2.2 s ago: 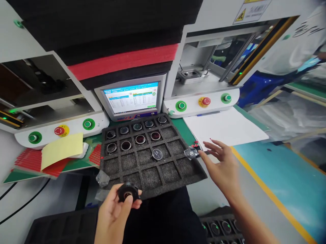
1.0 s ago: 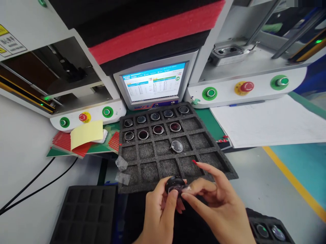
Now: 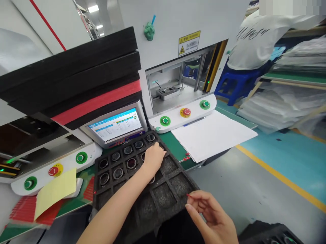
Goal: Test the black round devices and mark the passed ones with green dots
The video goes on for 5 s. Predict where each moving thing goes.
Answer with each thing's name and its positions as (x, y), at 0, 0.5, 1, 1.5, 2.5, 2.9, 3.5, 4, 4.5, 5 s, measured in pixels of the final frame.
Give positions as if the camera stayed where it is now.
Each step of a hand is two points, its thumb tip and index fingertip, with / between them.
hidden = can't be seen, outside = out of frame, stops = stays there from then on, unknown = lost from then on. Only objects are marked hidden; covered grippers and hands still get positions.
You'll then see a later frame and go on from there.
black round device: (156, 170) (162, 154) stops
black round device: (152, 180) (152, 180) (143, 198) (140, 242) (142, 239) outside outside outside outside outside
clear protective film: (95, 220) (95, 220) (95, 220) (95, 220) (95, 220) (95, 220) (91, 227) (83, 233) outside outside
left hand: (162, 152)/(160, 153) (153, 184)/(153, 176) (141, 192)/(145, 195) (143, 243)/(144, 236) (144, 241)/(144, 232) outside/(132, 243) unknown
right hand: (186, 203)/(188, 198) (184, 204)/(185, 199) (174, 215)/(177, 206) (153, 243)/(156, 230) outside (159, 233)/(161, 230) (103, 226)/(94, 210) (95, 225)/(95, 206) outside/(110, 234) outside/(110, 236)

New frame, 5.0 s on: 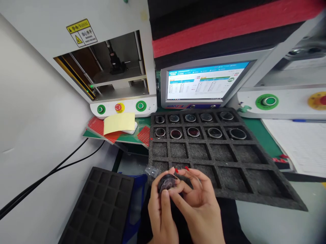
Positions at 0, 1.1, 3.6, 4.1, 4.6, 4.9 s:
black round device: (167, 184) (159, 147) stops
yellow sticker sheet: (119, 123) (119, 123) (120, 121) (184, 190) (189, 209) (212, 214)
left hand: (163, 186)/(167, 174) (159, 149)/(162, 148) (118, 121)/(121, 122) (163, 156)/(162, 169) unknown
right hand: (173, 185)/(188, 172) (229, 185)/(237, 185) unknown

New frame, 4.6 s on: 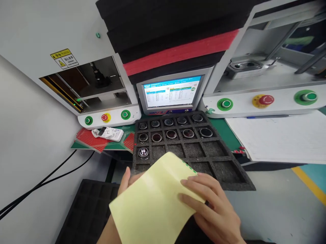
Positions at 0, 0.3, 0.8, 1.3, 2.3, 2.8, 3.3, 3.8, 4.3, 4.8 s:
yellow sticker sheet: (155, 200) (174, 202) (189, 208) (195, 174) (161, 177) (134, 184) (117, 177) (105, 172) (109, 173) (114, 174)
right hand: (196, 197)/(180, 197) (194, 206)/(184, 211) (198, 200)/(191, 200) (208, 201)/(195, 201) (186, 192)/(178, 190) (160, 197)/(152, 194) (136, 161)/(137, 165) (137, 156)/(142, 159) (117, 173)/(113, 175) (120, 173)/(118, 175)

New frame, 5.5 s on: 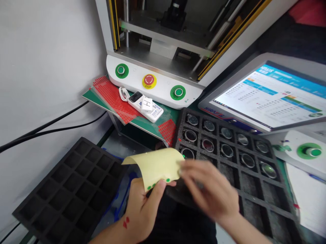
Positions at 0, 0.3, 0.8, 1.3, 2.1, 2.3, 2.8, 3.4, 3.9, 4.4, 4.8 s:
yellow sticker sheet: (157, 166) (154, 164) (164, 166) (171, 179) (181, 170) (187, 168) (186, 168) (156, 164) (191, 180) (194, 187) (193, 186)
left hand: (165, 178)/(175, 181) (159, 174)/(169, 178) (169, 176)/(178, 183) (167, 195)/(171, 200) (198, 202)/(196, 237) (200, 204)/(195, 239) (196, 202)/(191, 237) (150, 170)/(147, 170) (190, 187)/(202, 208) (203, 204)/(225, 227) (204, 204)/(226, 230)
right hand: (186, 162)/(183, 165) (187, 133)/(190, 138) (198, 151)/(199, 153) (198, 196)/(191, 198) (221, 237)/(202, 225) outside/(203, 228) (213, 236)/(201, 229) (209, 145)/(209, 149) (224, 163)/(222, 165) (224, 212)/(218, 214) (222, 210)/(218, 214)

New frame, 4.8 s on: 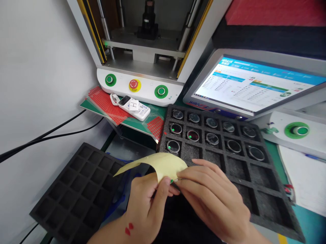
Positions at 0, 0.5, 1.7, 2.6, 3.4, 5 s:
yellow sticker sheet: (161, 165) (156, 161) (165, 163) (169, 171) (160, 160) (170, 171)
left hand: (168, 177)/(185, 196) (156, 167)/(166, 186) (173, 178)/(180, 201) (181, 188)/(189, 211) (163, 173)/(171, 180) (166, 193)/(171, 192)
right hand: (182, 181)/(178, 184) (212, 141)/(215, 145) (182, 181)/(177, 181) (194, 192)/(186, 192) (228, 141)/(235, 145) (193, 199)/(182, 195)

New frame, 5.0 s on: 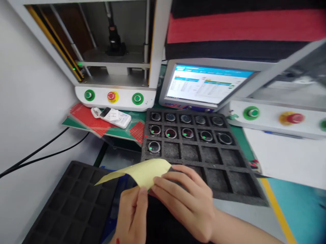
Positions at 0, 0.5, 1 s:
yellow sticker sheet: (143, 172) (138, 171) (134, 169)
right hand: (158, 192)/(151, 191) (223, 131)/(228, 138) (223, 130)/(230, 133)

